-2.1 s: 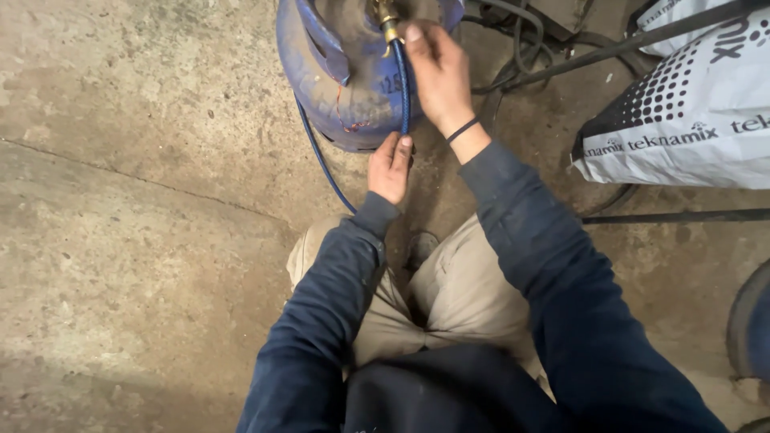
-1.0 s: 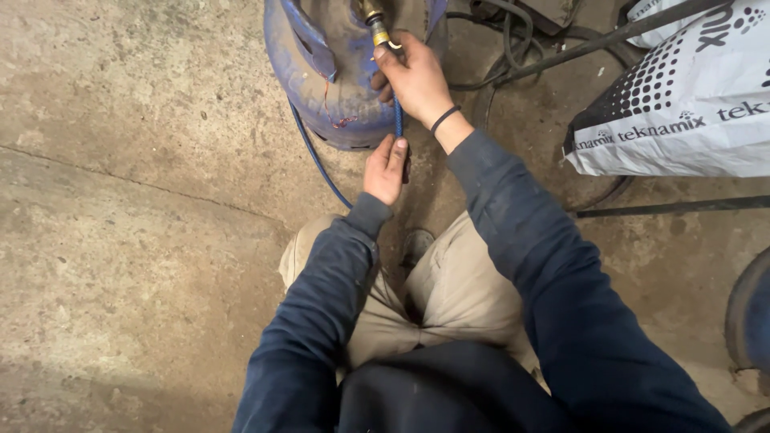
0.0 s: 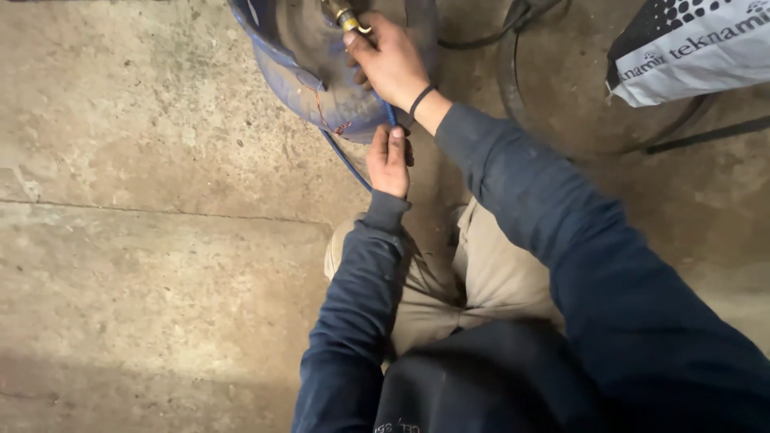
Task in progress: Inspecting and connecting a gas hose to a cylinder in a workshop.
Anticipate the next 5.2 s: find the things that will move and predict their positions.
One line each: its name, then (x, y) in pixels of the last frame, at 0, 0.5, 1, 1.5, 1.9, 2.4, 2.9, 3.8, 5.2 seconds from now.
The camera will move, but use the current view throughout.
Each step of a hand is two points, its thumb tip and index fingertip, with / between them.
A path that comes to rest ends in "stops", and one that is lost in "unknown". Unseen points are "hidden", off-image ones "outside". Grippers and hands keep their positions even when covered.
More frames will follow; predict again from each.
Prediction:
blue gas hose: (392, 118) (394, 113) (393, 112) (391, 114) (393, 98) (388, 93) (388, 100) (390, 97) (390, 104)
brass wing-nut hose connector: (350, 24) (354, 29) (353, 39) (352, 25) (353, 3) outside (359, 3) (361, 2) (345, 18)
left hand: (396, 129)/(403, 139) (402, 128)/(407, 136) (398, 128)/(401, 130) (394, 130)/(398, 132) (398, 119)/(395, 120) stops
right hand: (347, 37)/(351, 27) (349, 34)/(352, 44) (354, 28)/(359, 44) (341, 33)/(358, 24) (337, 17)/(351, 15) outside/(356, 18) (344, 18)/(360, 4) outside/(349, 31) (338, 42)/(362, 15)

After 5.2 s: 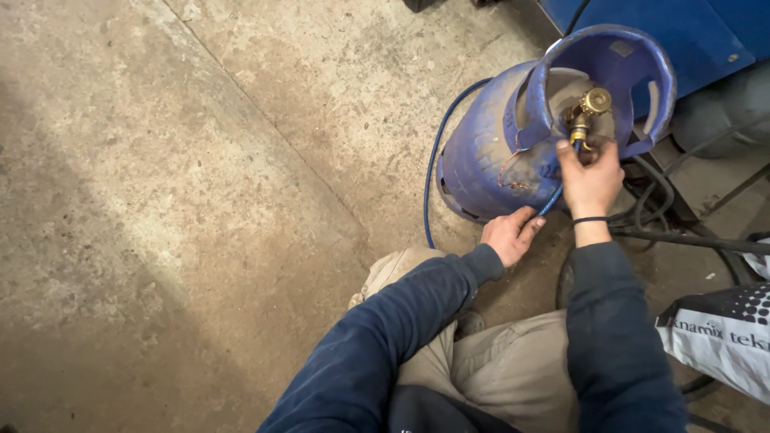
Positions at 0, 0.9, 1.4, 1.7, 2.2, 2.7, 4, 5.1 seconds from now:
right hand: (562, 144)/(586, 144) (590, 146)/(558, 152) (601, 144)/(562, 148) (588, 144)/(574, 150) (574, 143)/(603, 143) (593, 135)/(571, 146) (574, 139)/(580, 147) (588, 131)/(592, 142)

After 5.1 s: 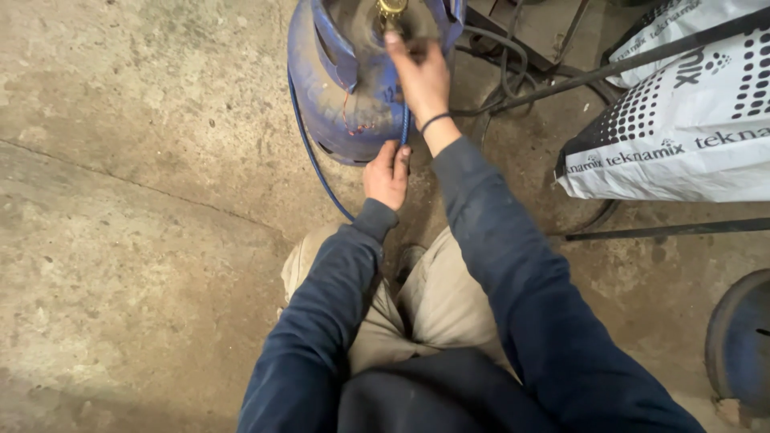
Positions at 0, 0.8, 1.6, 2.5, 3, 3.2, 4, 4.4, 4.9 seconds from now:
left hand: (405, 148)/(404, 149) (405, 148)/(403, 148) (414, 132)/(410, 126) (412, 134)/(408, 129) (409, 135)/(403, 130) stops
right hand: (393, 36)/(407, 44) (423, 45)/(388, 67) (389, 44)/(387, 61) (388, 51)/(404, 60) (387, 54)/(397, 62) (416, 40)/(394, 71) (421, 46)/(374, 66) (377, 51)/(403, 52) (419, 36)/(377, 65)

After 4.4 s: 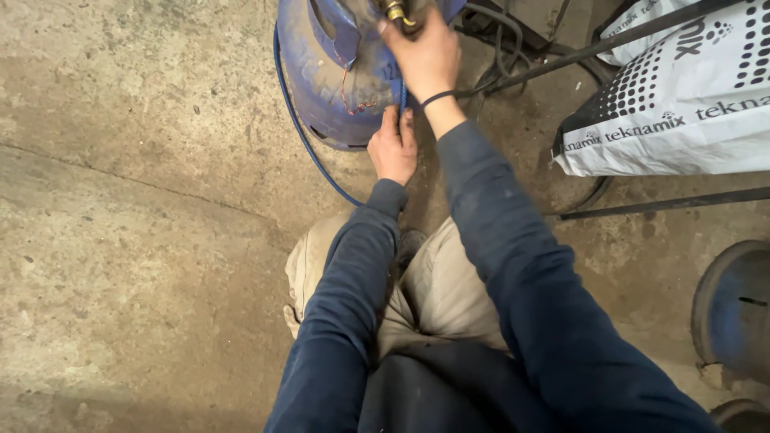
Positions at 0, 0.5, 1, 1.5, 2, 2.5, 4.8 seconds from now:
blue gas hose: (402, 97) (406, 94) (401, 99) (406, 98) (408, 103) (406, 95) (357, 143)
left hand: (407, 110)/(401, 109) (409, 110)/(404, 111) (406, 110)/(401, 109) (409, 112)/(404, 109) (412, 113)/(406, 104) (409, 111)/(404, 108) (387, 18)/(380, 29)
right hand: (378, 21)/(404, 23) (421, 5)/(377, 37) (379, 27)/(414, 18) (387, 31)/(400, 25) (382, 40)/(404, 28) (407, 21)/(395, 41) unknown

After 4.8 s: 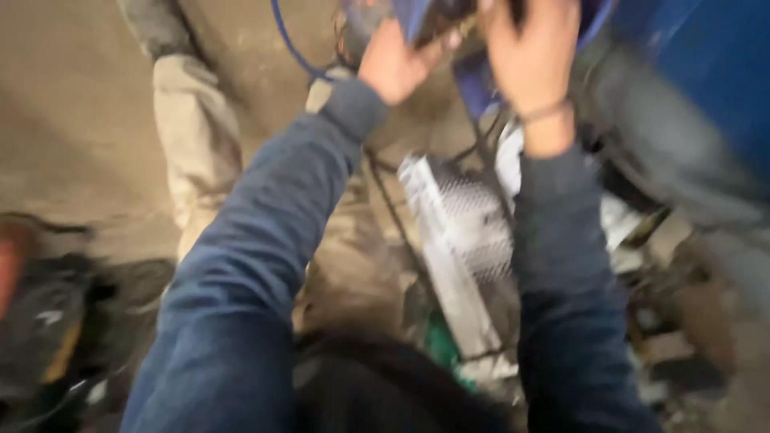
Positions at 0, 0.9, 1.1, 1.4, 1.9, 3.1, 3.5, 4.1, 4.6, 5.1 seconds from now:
blue gas hose: (308, 67) (323, 71) (321, 70) (320, 64) (302, 61) outside (445, 47) (413, 64) (403, 70) (421, 49)
brass wing-nut hose connector: (455, 37) (452, 23) (453, 23) (454, 19) (453, 29) (455, 41) (453, 37) (464, 22) (461, 25) (452, 36)
left hand: (457, 46)/(450, 24) (458, 33)/(447, 18) (456, 35)/(447, 20) (458, 36)/(456, 15) (453, 42)/(448, 24) (451, 36)/(444, 33) (447, 23)/(437, 44) (448, 8)/(443, 44) (438, 17)/(442, 37) (474, 49)/(450, 12)

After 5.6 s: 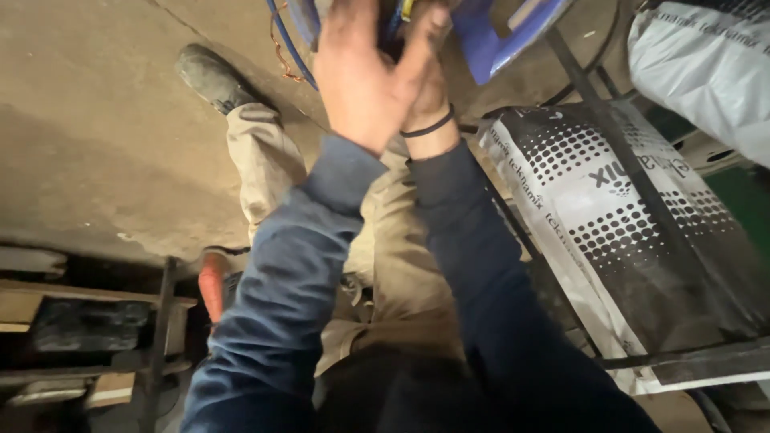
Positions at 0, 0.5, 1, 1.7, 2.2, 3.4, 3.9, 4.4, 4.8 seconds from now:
blue gas hose: (393, 24) (381, 42) (386, 12) (376, 21) (370, 26) (379, 35) (353, 85) (342, 84) (353, 84)
brass wing-nut hose connector: (408, 7) (401, 8) (404, 5) (385, 2) (370, 0) outside outside outside hidden
left hand: (433, 19)/outside (434, 27)/outside (376, 1)/outside (359, 2)/(359, 1) (404, 51)/outside (337, 94)/(341, 70) (337, 109)/(333, 86) (335, 106)/(335, 82) (337, 108)/(340, 87)
right hand: (413, 35)/(395, 12) (413, 26)/outside (400, 37)/(405, 2) outside/(391, 10) (402, 20)/(380, 13) (372, 4)/outside outside/(398, 14) outside/(395, 2) outside

